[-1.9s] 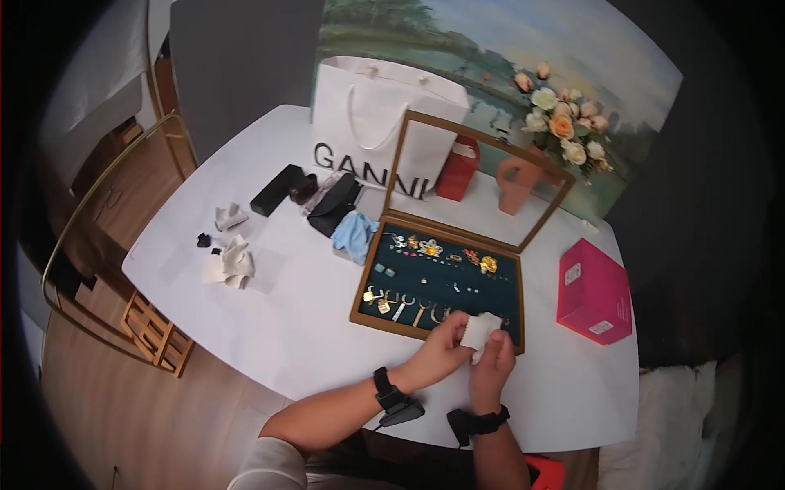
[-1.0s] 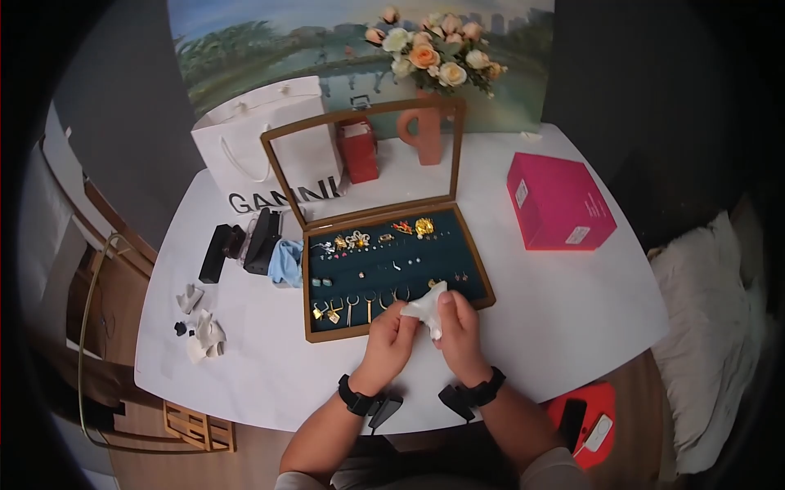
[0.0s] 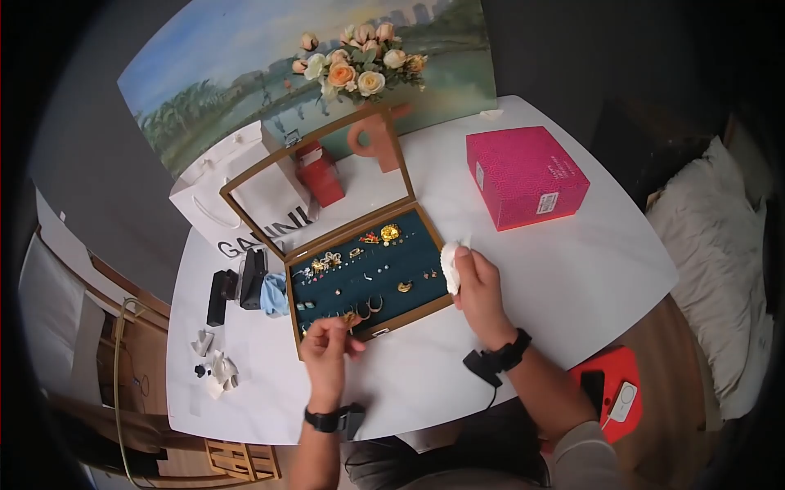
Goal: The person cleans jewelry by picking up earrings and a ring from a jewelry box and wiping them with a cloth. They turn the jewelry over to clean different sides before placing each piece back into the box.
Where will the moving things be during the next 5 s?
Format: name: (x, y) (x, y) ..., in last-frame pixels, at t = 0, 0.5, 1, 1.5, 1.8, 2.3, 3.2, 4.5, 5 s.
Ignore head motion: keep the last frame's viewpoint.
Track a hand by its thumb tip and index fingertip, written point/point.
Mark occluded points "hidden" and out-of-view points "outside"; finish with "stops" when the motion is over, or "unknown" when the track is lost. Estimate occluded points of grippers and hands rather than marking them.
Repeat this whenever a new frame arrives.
white cleaning cloth: (450, 266) (478, 245) (475, 246) (472, 247) (471, 251) stops
gold crescent hoop earring: (350, 318) hidden hidden hidden hidden hidden hidden hidden (387, 280)
left hand: (338, 320)/(345, 324) (374, 287)/(372, 282) (396, 288)/(396, 285) (395, 297)/(396, 288) (392, 299)/(391, 294) (391, 304)/(389, 300) (382, 274)/(379, 273) (391, 290)/(394, 281) (384, 287)/(386, 277)
right hand: (459, 249)/(446, 268) (485, 237)/(480, 255) (481, 239)/(478, 259) (479, 239)/(473, 256) (476, 244)/(470, 256) (472, 243)/(469, 257) (471, 243)/(472, 261) stops

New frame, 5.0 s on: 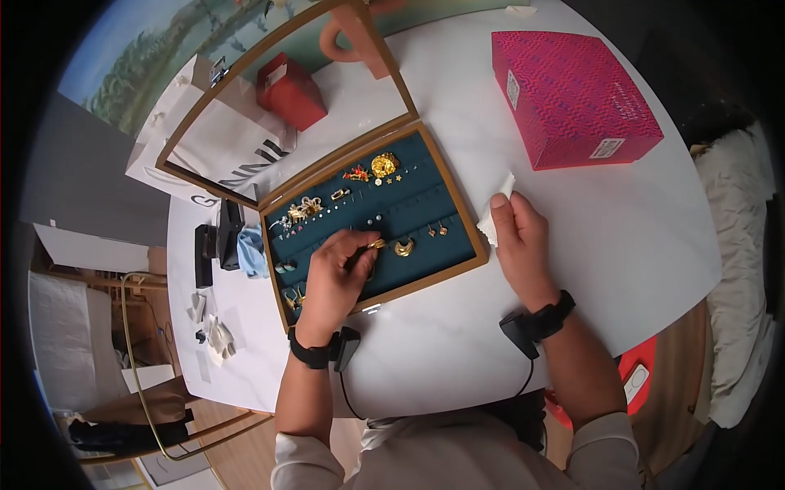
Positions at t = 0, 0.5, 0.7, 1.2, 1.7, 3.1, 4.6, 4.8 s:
white cleaning cloth: (495, 212) (494, 212) (495, 212) (495, 212) (494, 212) (403, 289) (370, 308) (368, 313)
gold crescent hoop earring: (377, 245) (382, 246) (383, 246) (385, 254) hidden hidden (354, 281) (354, 281)
gold crescent hoop earring: (404, 247) (404, 247) (404, 247) (404, 247) (404, 247) (383, 278) hidden hidden
left hand: (372, 254)/(375, 240) (374, 264)/(382, 253) (375, 266)/(383, 257) (382, 270)/(381, 257) (387, 272)/(389, 261) (358, 302)/(369, 301) (352, 316)/(360, 319) (355, 319)/(365, 326)

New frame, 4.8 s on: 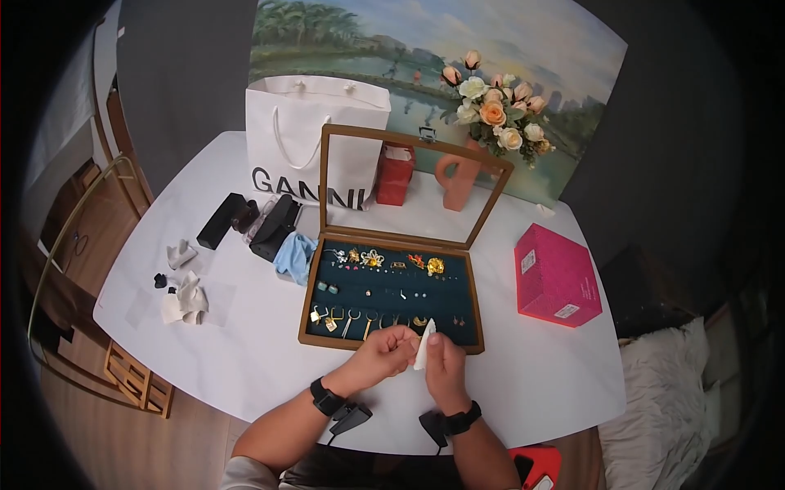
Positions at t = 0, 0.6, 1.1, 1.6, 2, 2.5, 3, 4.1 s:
left hand: (417, 344)/(416, 353) (412, 333)/(415, 330) (414, 335)/(417, 332) (418, 339)/(421, 340) (413, 338)/(417, 334) (416, 337)/(418, 335) (419, 346)/(425, 338) (419, 350)/(425, 341)

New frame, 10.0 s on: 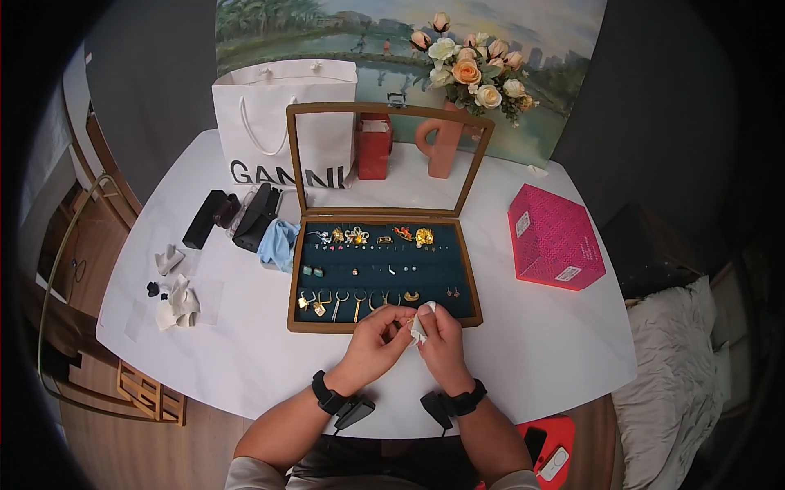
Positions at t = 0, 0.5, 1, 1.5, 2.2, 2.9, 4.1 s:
left hand: (410, 330)/(415, 314) (408, 329)/(413, 316) (410, 330)/(415, 314) (409, 334)/(416, 311) (402, 340)/(414, 306) (411, 333)/(416, 307) (402, 312)/(406, 305)

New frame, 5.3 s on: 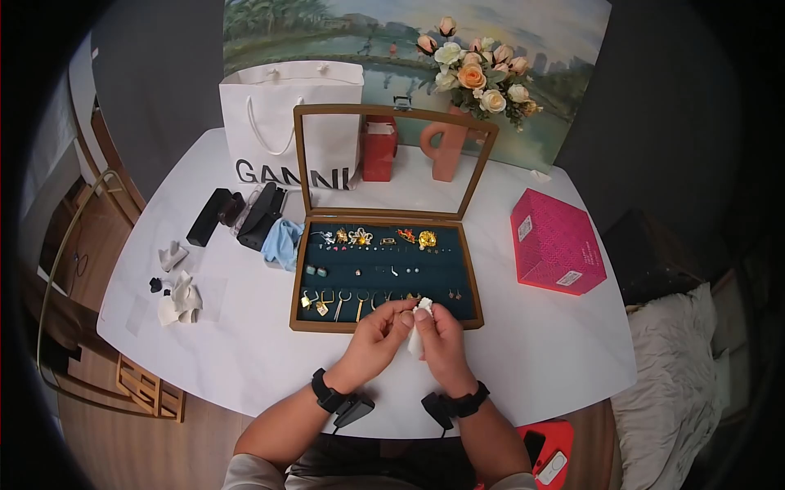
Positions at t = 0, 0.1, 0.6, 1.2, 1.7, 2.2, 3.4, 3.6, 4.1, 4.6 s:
left hand: (410, 318)/(416, 310) (411, 321)/(413, 316) (405, 316)/(405, 317) (407, 318)/(405, 320) (410, 327)/(403, 332) (413, 327)/(404, 332) (413, 326)/(406, 327) (412, 326)/(406, 327) (410, 327)/(405, 327) (411, 321)/(408, 315)

